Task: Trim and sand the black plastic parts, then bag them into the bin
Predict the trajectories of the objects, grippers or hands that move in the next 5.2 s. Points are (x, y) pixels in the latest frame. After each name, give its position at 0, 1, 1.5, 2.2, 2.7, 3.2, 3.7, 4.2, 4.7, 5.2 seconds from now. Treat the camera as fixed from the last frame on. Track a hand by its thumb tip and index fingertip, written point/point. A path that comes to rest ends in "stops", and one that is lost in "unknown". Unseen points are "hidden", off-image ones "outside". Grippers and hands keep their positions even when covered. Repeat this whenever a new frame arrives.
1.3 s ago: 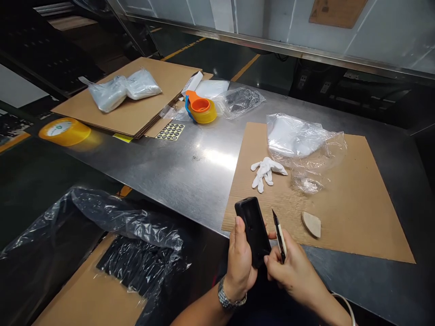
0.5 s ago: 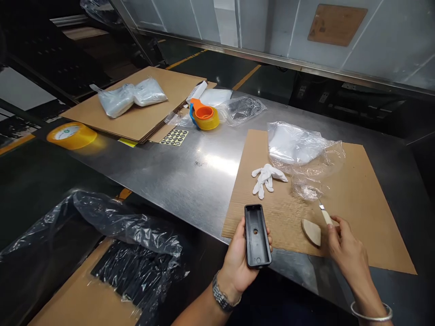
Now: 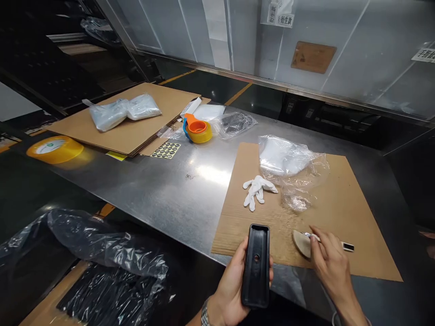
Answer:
black plastic housing: (257, 265) (262, 279) (263, 269) (263, 271) (273, 234) stops
small clear plastic bag: hidden hidden hidden hidden hidden (289, 164) (297, 178) (281, 208) (263, 219) (263, 214)
left hand: (252, 237)/(270, 254) (258, 246)/(281, 269) (260, 248)/(274, 246) (256, 255)/(275, 265) (272, 236)/(271, 220) unknown
right hand: (314, 239)/(309, 229) (282, 242)/(284, 248) (265, 246)/(272, 224) (271, 233)/(269, 238) (290, 179)/(288, 179) (289, 162)/(291, 160) (294, 178)/(287, 178) (300, 192)/(291, 194) (283, 212)/(288, 219) (272, 217)/(277, 226)

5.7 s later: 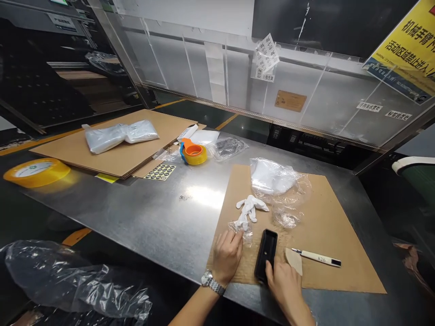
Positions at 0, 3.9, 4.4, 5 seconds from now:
black plastic housing: hidden outside outside (290, 272)

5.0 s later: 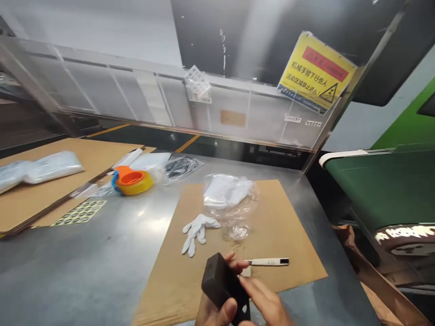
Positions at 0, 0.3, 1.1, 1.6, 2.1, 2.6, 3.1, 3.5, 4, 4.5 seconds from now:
black plastic housing: (226, 288) (203, 315) outside outside outside outside outside outside outside outside
beige sanding wedge: (246, 271) (238, 279) (216, 303) outside outside (180, 313) (182, 304) outside outside (233, 278)
left hand: (228, 300)/(230, 256) (206, 325)/(195, 291) outside outside (168, 296)/(197, 290) (180, 302)/(195, 293) (176, 299)/(195, 294) (179, 294)/(194, 304) (181, 295)/(185, 301) outside/(188, 315)
right hand: (247, 323)/(241, 277) (235, 281)/(230, 266) (219, 308)/(214, 288) outside outside (191, 322)/(181, 299) (192, 318)/(181, 297) outside outside (233, 279)/(231, 266)

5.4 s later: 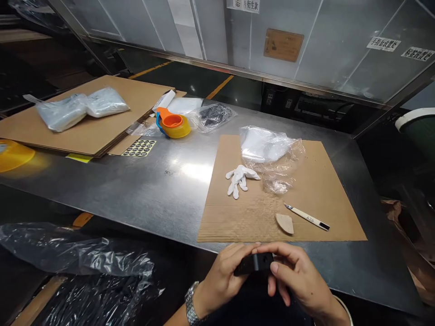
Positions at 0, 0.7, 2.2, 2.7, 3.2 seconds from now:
black plastic housing: (254, 264) (255, 267) (239, 234) (233, 232) (227, 232)
white-handled trimming knife: (307, 217) (307, 217) (307, 217) (256, 285) (245, 289)
left hand: (252, 266)/(263, 245) (246, 267)/(262, 248) (231, 217)/(248, 225) (220, 219)/(242, 221) (213, 220)/(236, 221)
right hand: (267, 263)/(256, 252) (265, 270)/(258, 257) (304, 214)/(302, 217) (252, 276)/(249, 298) (240, 286)/(239, 304)

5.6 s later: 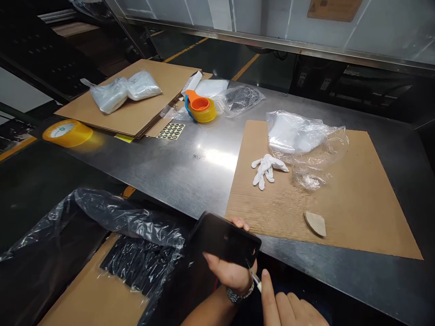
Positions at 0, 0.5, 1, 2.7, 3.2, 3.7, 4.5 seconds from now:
black plastic housing: (228, 240) (228, 240) (235, 232) (230, 234) (257, 238) (271, 253) (264, 251)
white-handled trimming knife: hidden hidden (270, 274) hidden (291, 262) (278, 277) (299, 239)
left hand: (202, 254)/(230, 227) (205, 251)/(230, 228) (216, 231)/(240, 220) (209, 238)/(234, 222) (247, 220)/(266, 229) (265, 233)/(278, 251) (258, 229)/(273, 239)

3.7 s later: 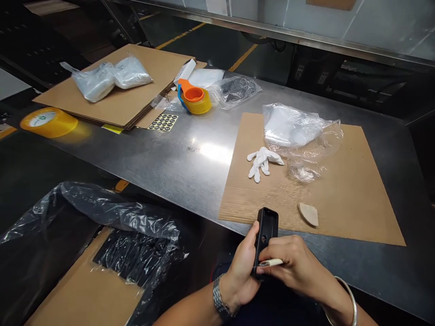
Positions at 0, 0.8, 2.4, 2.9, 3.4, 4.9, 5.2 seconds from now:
black plastic housing: (265, 242) (258, 239) (240, 231) (240, 231) (244, 229) hidden (252, 220)
white-handled trimming knife: (271, 264) (292, 228) hidden (278, 276) (276, 273) (279, 262) (302, 237)
left hand: (260, 224)/(272, 240) (252, 219)/(267, 228) (227, 216)/(246, 216) (228, 217)/(247, 218) (234, 212)/(251, 221) unknown
right hand: (257, 270)/(259, 271) (276, 230)/(275, 232) unknown

